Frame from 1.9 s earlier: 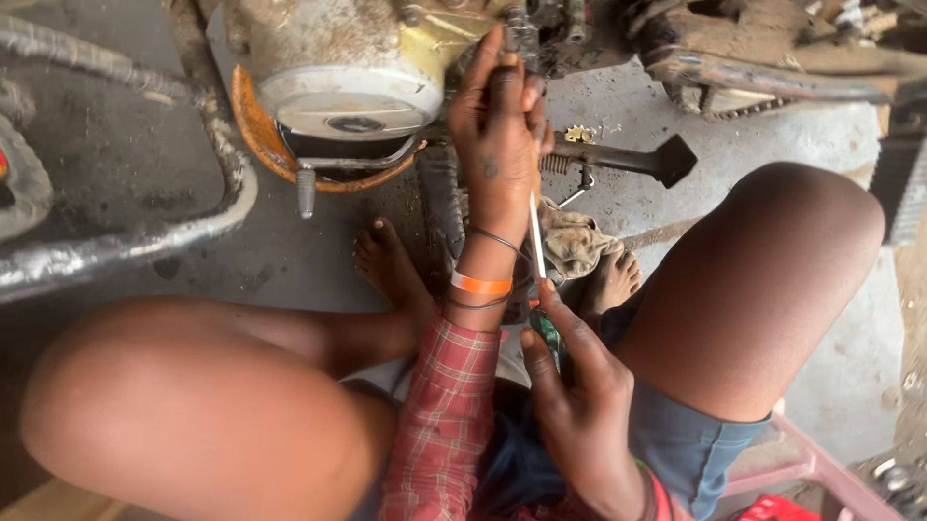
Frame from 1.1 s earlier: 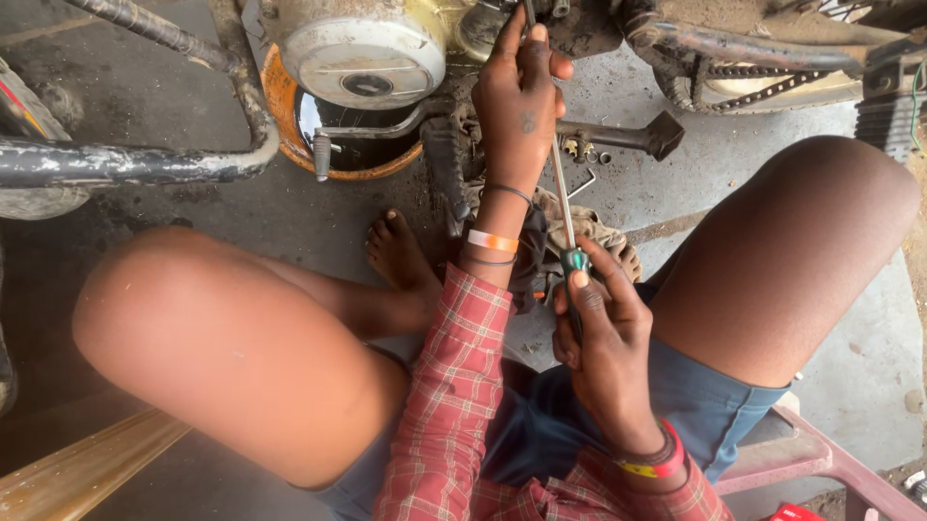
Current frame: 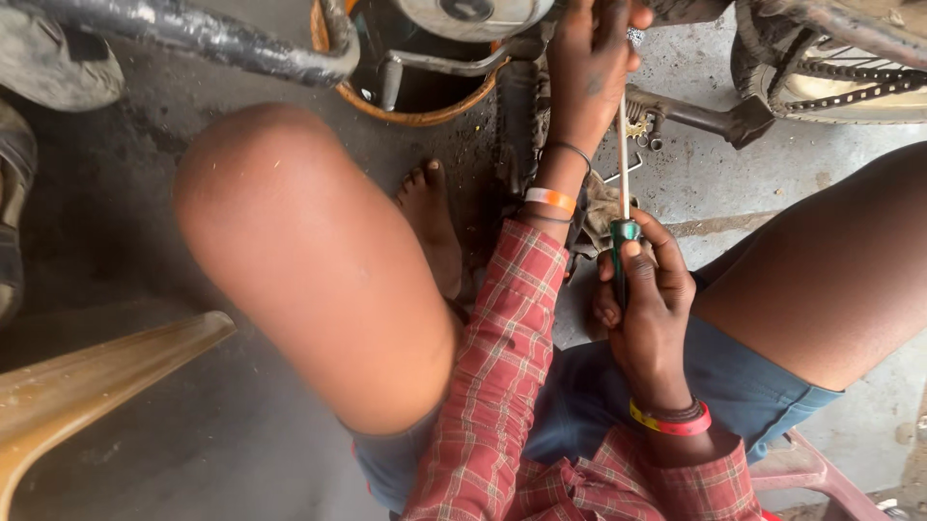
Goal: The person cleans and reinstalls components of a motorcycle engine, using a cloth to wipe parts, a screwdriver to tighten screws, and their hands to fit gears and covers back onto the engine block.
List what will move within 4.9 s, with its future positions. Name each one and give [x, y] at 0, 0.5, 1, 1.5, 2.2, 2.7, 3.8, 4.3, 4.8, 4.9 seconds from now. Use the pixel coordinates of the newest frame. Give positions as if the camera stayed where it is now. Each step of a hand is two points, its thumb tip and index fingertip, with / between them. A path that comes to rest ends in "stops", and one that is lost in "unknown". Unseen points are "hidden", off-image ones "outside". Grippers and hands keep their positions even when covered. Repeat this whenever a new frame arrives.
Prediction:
green-handled screwdriver: [623, 174] [595, 167] [603, 164] [676, 176] [711, 176] [728, 135] [633, 173] [665, 152] [765, 149] [798, 166]
left hand: outside outside/[641, 14] outside/[625, 23] [652, 0]/[637, 25] [664, 2]/[636, 28] outside outside/[606, 10] outside outside [652, 4]/[672, 31]
right hand: [634, 246]/[629, 214] [632, 241]/[616, 205] [639, 248]/[620, 214] [636, 248]/[636, 211] [665, 247]/[654, 210] [676, 236]/[656, 197] [620, 237]/[617, 196] [626, 243]/[629, 201] [680, 306]/[695, 266] [691, 339]/[715, 299]

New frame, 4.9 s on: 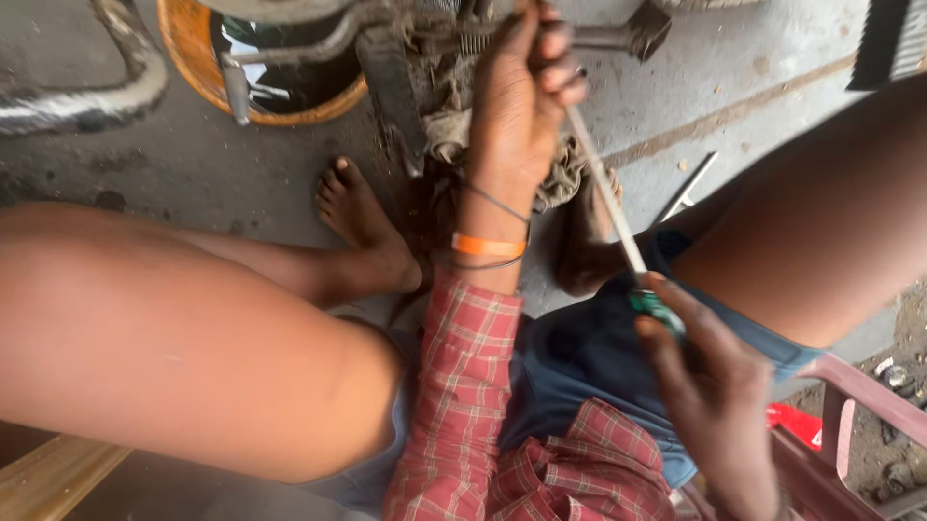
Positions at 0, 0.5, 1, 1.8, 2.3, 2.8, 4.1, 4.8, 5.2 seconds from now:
green-handled screwdriver: [608, 203] [652, 314] [614, 290] [571, 262] stops
dark cloth: [442, 195] [442, 195] [516, 209] [580, 262] [504, 113] [541, 123] [489, 233] [451, 254] [451, 254]
left hand: [518, 3]/[544, 25] [519, 127]/[524, 121] [512, 202]/[501, 185] [600, 178]/[586, 171] [477, 82]/[477, 51] [501, 106]/[495, 96] [525, 262]/[511, 231] [545, 149]/[534, 117] [536, 76]/[532, 48]
right hand: [646, 327]/[661, 281] [690, 386]/[693, 348] [629, 288]/[635, 243] [591, 248]/[590, 259] [527, 19]/[527, 38] [550, 77]/[550, 74] [580, 83]/[585, 68] [517, 180]/[510, 168] [525, 73]/[518, 74]

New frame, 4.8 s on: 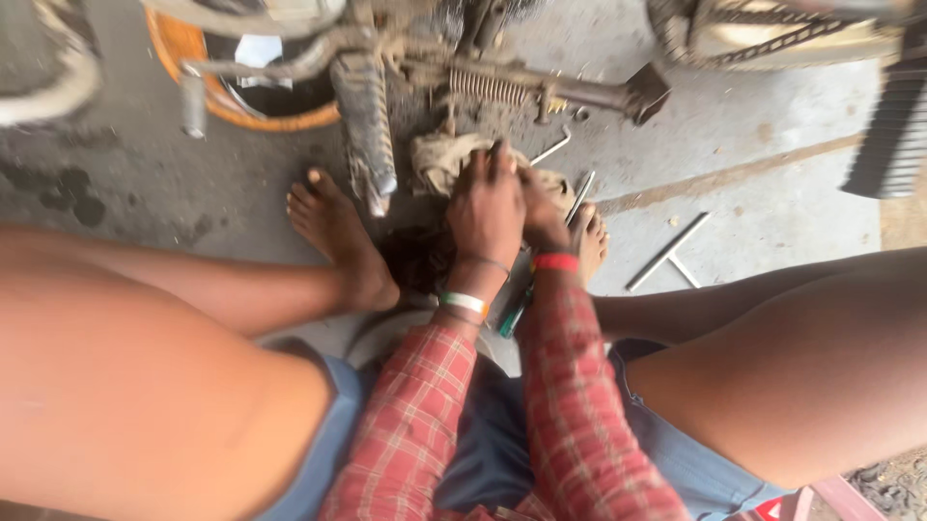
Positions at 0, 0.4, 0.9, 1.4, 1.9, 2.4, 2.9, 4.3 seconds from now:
green-handled screwdriver: [530, 287] [530, 287] [530, 287] [530, 287] [530, 287] [530, 287] [530, 287] [576, 152]
left hand: [513, 173]/[503, 138] [479, 112]/[475, 81] [412, 10]/outside outside outside outside outside [595, 186]/[574, 152]
right hand: [492, 195]/[487, 181] [483, 98]/[477, 97] outside outside outside outside [483, 48]/[493, 27] [527, 242]/[542, 230]

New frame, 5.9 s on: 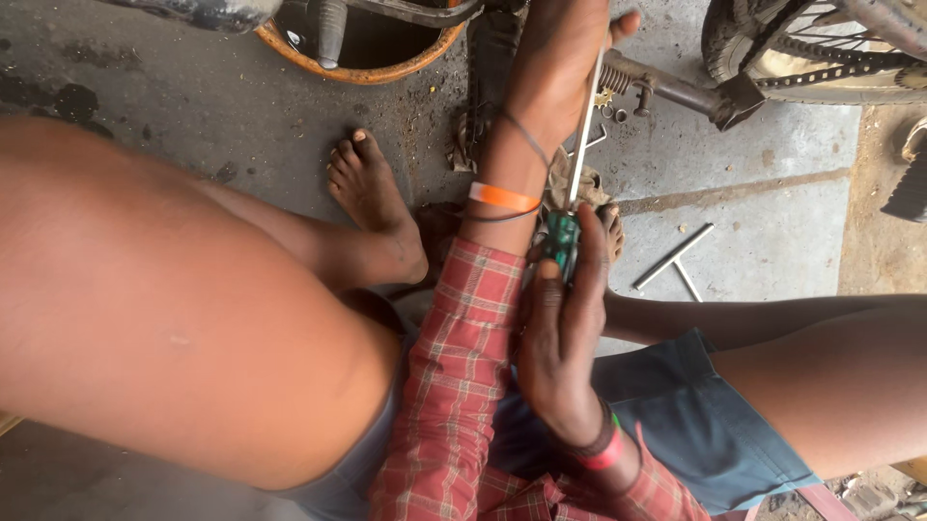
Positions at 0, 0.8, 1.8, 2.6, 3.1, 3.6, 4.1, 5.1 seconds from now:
green-handled screwdriver: [578, 166] [657, 175] [732, 153] [683, 157] [726, 145] [730, 154] [624, 161] [613, 86]
left hand: outside outside/[702, 5] outside/[697, 12] outside/[685, 16] outside outside outside outside/[627, 4]
right hand: [554, 264]/[588, 209] [647, 282]/[663, 231] [726, 248]/[738, 198] [688, 254]/[682, 213] [713, 249]/[739, 206] [727, 241]/[750, 190] [624, 251]/[628, 201] [594, 195]/[584, 129]

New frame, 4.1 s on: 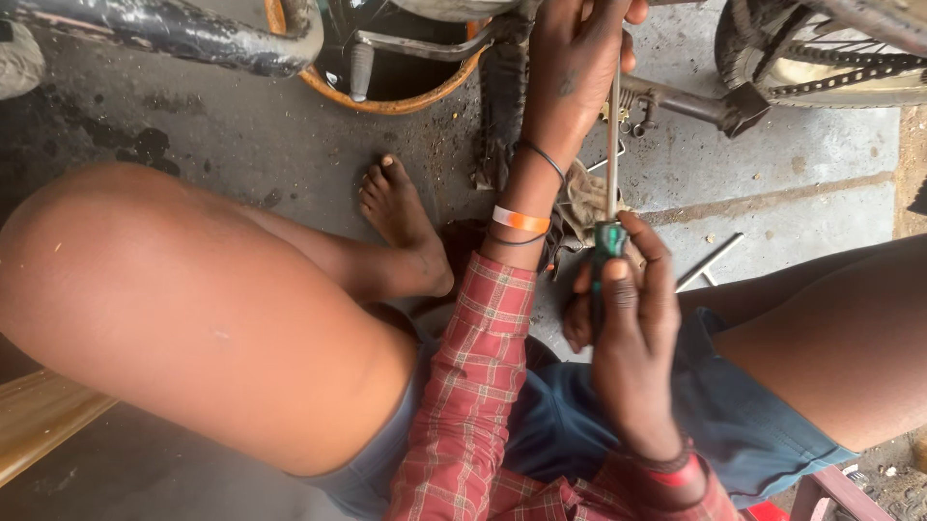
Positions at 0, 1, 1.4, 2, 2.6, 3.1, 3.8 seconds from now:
green-handled screwdriver: [613, 181] [599, 115] [601, 193] [644, 151] [648, 164] [721, 163] [751, 183]
left hand: outside/[635, 2] [607, 8]/[615, 40] [603, 7]/[617, 13] outside outside outside unknown
right hand: [621, 264]/[624, 217] [587, 211]/[576, 153] [594, 295]/[593, 246] [634, 261]/[620, 225] [630, 253]/[607, 226] [683, 265]/[726, 231] [755, 283]/[791, 247]

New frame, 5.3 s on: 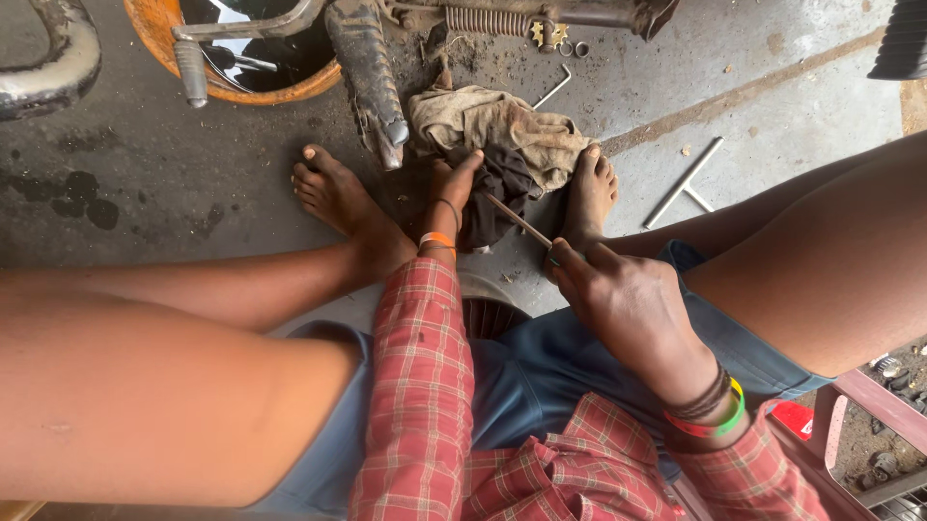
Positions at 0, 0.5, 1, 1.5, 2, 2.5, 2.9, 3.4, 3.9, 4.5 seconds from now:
green-handled screwdriver: [539, 236] [547, 253] [503, 190] [515, 191] stops
dark cloth: [490, 195] [476, 202] [464, 208] [451, 210] [475, 211] [474, 219] [470, 202] [470, 183] [452, 209] [451, 205]
small metal ring: [581, 49] [581, 49] [581, 49] [554, 75] [530, 98] [512, 118] hidden hidden hidden hidden
left hand: [474, 148]/[447, 158] [444, 163]/[423, 168] [435, 177]/[417, 173] [425, 172]/[398, 166] [440, 136]/[435, 136] [462, 135]/[455, 135] [465, 156]/[449, 139] [455, 188]/[438, 157] [427, 147]/[433, 144] [432, 159]/[426, 188]
right hand: [558, 274]/[559, 246] [603, 297]/[594, 258] [547, 147]/[538, 140] [574, 68]/[571, 64] [537, 84]/[525, 87] [552, 97]/[503, 101] [541, 217]/[495, 160] [507, 115]/[501, 120] [469, 189]/[465, 194] [440, 205]/[436, 185]

